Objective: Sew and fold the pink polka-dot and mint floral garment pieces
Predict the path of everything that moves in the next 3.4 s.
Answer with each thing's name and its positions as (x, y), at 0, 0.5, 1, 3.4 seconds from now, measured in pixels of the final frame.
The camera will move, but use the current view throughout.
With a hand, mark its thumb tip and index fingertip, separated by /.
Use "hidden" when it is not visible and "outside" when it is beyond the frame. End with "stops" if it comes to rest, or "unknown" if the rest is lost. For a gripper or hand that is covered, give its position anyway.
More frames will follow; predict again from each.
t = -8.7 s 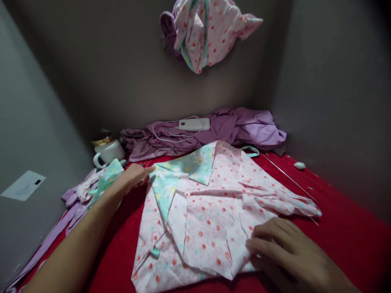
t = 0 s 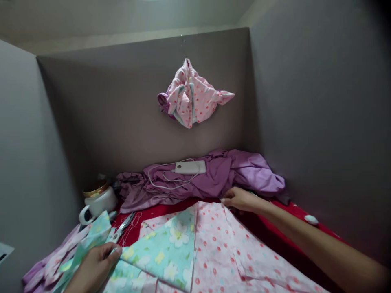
pink polka-dot and mint floral garment: (205, 252) (196, 246) (198, 250) hidden
left hand: (124, 247)/(119, 259) (122, 234)/(122, 242) (121, 228)/(124, 229) outside

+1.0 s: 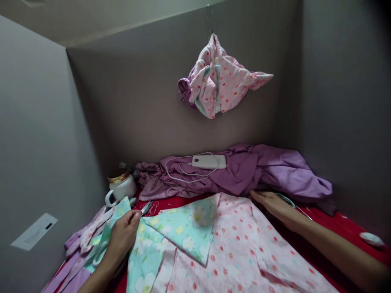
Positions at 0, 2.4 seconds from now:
left hand: (141, 214)/(144, 215) (136, 277)/(136, 287)

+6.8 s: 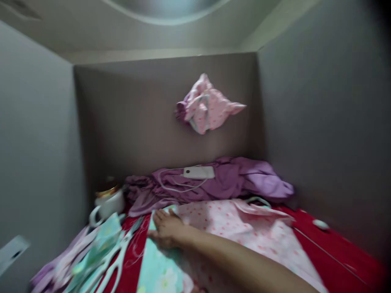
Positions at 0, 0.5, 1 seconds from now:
pink polka-dot and mint floral garment: (226, 240) (235, 256) (263, 263)
right hand: (150, 236)/(155, 218) outside outside

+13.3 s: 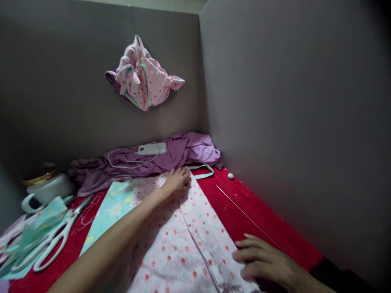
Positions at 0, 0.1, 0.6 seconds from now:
pink polka-dot and mint floral garment: (168, 238) (159, 234) (161, 245)
left hand: (191, 181)/(193, 176) (204, 222)/(207, 210) (225, 284)/(223, 282)
right hand: (264, 292)/(243, 278) (263, 277)/(245, 262) (256, 253)/(231, 244)

